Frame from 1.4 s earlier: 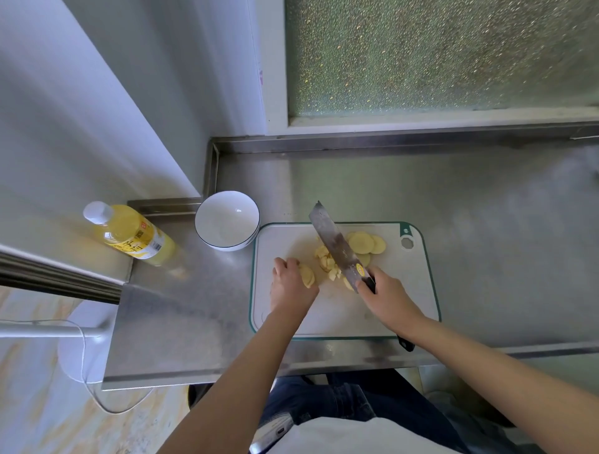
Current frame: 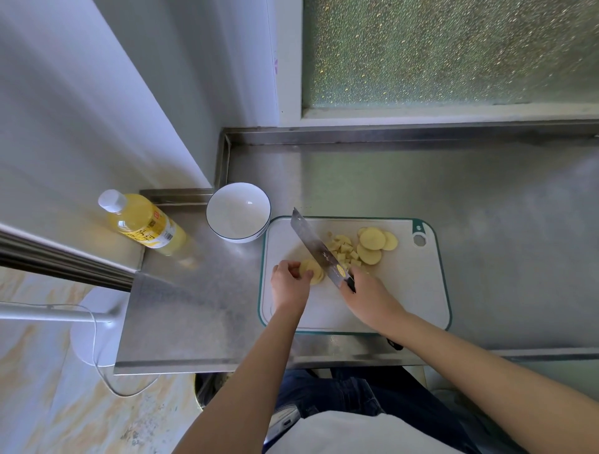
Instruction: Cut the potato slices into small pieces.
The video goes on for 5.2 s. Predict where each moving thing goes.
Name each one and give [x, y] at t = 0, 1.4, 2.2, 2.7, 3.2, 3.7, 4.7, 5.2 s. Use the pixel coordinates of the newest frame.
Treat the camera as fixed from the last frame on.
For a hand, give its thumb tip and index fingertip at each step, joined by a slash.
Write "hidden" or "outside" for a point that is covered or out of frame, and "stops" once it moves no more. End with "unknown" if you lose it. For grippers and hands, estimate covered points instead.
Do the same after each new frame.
steel cleaver with black handle: [321, 253] [326, 251] [325, 257] [324, 255] [322, 260] [320, 261] [319, 261] [315, 265]
right hand: [342, 280]/[346, 286] [350, 280]/[351, 286] [345, 287]/[346, 289] [346, 284]/[347, 289] [345, 289]/[346, 293] [342, 288]/[346, 293] [342, 287]/[347, 294] [338, 292]/[341, 295]

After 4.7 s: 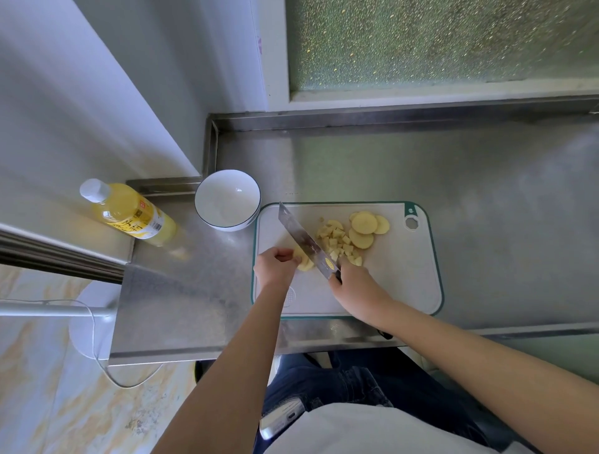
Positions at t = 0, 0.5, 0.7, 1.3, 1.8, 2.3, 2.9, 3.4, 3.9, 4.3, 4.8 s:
steel cleaver with black handle: [310, 246] [306, 251] [304, 251] [303, 250] [305, 251] [302, 252] [299, 253] [301, 253] [339, 240] [351, 241] [344, 239]
left hand: [300, 259]/[294, 252] [298, 259]/[294, 254] [296, 260]/[292, 254] [297, 259]/[293, 254] [294, 260]/[292, 258] [293, 262]/[294, 259] [292, 263]/[294, 260] [292, 262]/[294, 260] [294, 261]/[288, 256] [303, 268]/[321, 246] [318, 262]/[304, 244]
right hand: [334, 272]/[339, 278] [330, 277]/[333, 280] [328, 277]/[333, 279] [325, 278]/[330, 284] [329, 276]/[332, 281] [327, 277]/[330, 283] [325, 279]/[330, 289] [324, 278]/[329, 286] [358, 266]/[361, 272] [370, 269]/[377, 278] [363, 268]/[372, 276]

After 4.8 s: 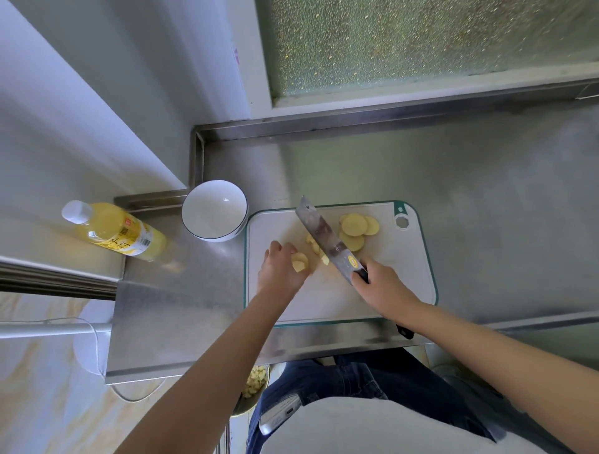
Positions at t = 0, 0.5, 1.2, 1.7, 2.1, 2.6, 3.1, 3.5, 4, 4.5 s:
steel cleaver with black handle: [332, 243] [306, 249] [299, 254] [298, 254] [302, 250] [298, 262] stops
stack of potato slices: [299, 262] [296, 267] [296, 267] [295, 268] stops
left hand: [309, 267]/[295, 250] [302, 277]/[290, 259] [300, 276]/[290, 259] [299, 275]/[289, 258] [304, 275]/[291, 258] [291, 271]/[285, 265] [291, 272]/[285, 265] [292, 272]/[286, 266] [292, 270]/[285, 264] [288, 273]/[283, 269]
right hand: [352, 272]/[362, 279] [332, 275]/[339, 280] [325, 275]/[328, 278] [324, 276]/[328, 279] [333, 270]/[342, 278] [326, 284]/[332, 290] [327, 284]/[331, 291] [327, 284]/[333, 292] [325, 284]/[332, 294] [327, 284]/[332, 288]

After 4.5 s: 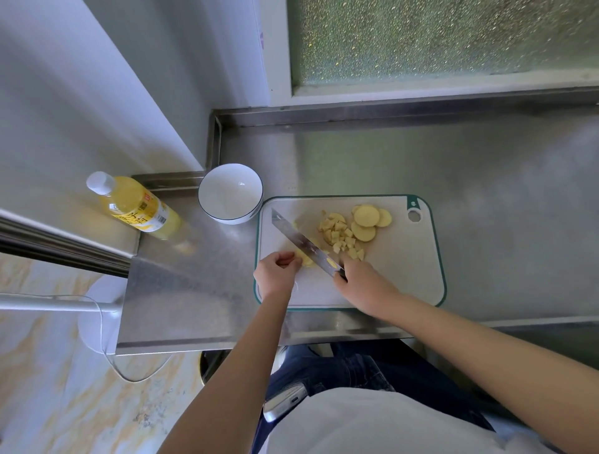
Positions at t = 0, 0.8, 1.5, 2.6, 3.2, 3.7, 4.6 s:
steel cleaver with black handle: [309, 247] [307, 249] [314, 244] [417, 199] [410, 200] [348, 224] [335, 237]
stack of potato slices: [305, 256] [306, 255] [307, 255] hidden hidden [324, 244] hidden
stack of potato slices: [366, 215] [366, 215] [366, 215] [370, 218] [357, 210] [278, 226] [275, 259]
left hand: [298, 259]/[294, 255] [299, 259]/[295, 254] [298, 258]/[296, 249] [372, 227]/[376, 201] [354, 215]/[359, 206] [275, 231]/[281, 221] [275, 261]/[279, 254]
right hand: [338, 270]/[343, 275] [336, 272]/[344, 281] [341, 266]/[347, 275] [428, 230]/[432, 239] [420, 231]/[428, 238] [366, 255]/[373, 263] [351, 264]/[354, 272]

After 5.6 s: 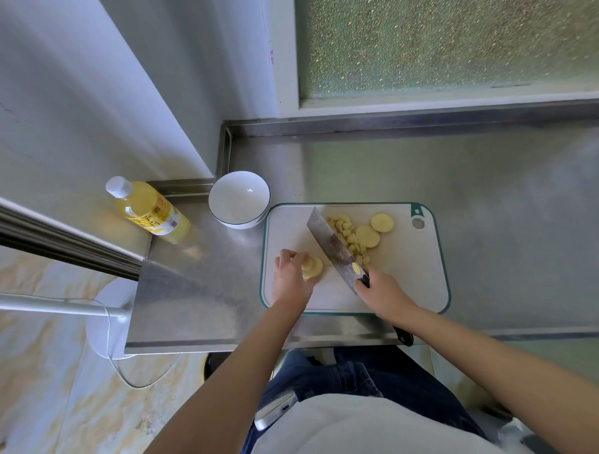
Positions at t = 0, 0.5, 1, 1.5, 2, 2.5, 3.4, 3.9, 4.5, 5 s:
steel cleaver with black handle: [336, 250] [336, 251] [328, 247] [329, 247] [329, 248] [325, 249] [319, 252] [320, 252] [319, 247] [316, 254]
left hand: [318, 274]/[305, 253] [320, 277]/[307, 257] [321, 274]/[309, 255] [316, 275]/[311, 263] [324, 269]/[314, 256] [316, 265]/[308, 257] [318, 267]/[307, 258] stops
right hand: [359, 280]/[365, 287] [354, 281]/[357, 286] [347, 277]/[351, 283] [347, 277]/[352, 283] [345, 276]/[348, 281] [347, 277]/[349, 284] [339, 280]/[344, 286] [338, 279]/[341, 281] [342, 272]/[350, 282] [340, 279]/[344, 287]

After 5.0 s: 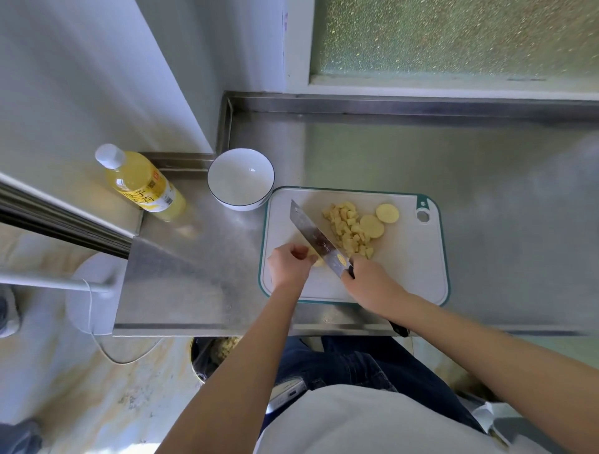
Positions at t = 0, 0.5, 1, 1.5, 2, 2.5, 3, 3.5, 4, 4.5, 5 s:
steel cleaver with black handle: [321, 242] [317, 242] [315, 245] [345, 225] [354, 233] [341, 235] [340, 239] [335, 236] stops
stack of potato slices: [315, 256] [318, 257] [319, 254] [319, 252] [318, 247] stops
left hand: [315, 256]/[308, 249] [315, 255]/[308, 250] [313, 254]/[308, 250] [318, 264]/[320, 237] [322, 254]/[322, 235] [322, 256]/[312, 236] [322, 257]/[315, 236] [323, 246]/[312, 233] [318, 242]/[312, 236] stops
right hand: [344, 269]/[348, 277] [342, 270]/[349, 283] [339, 271]/[344, 277] [362, 255]/[368, 268] [370, 263]/[378, 274] [358, 264]/[363, 275] [359, 270]/[361, 276] [359, 266]/[363, 275] [356, 262]/[358, 269] [352, 265]/[356, 273] [355, 264]/[362, 275]

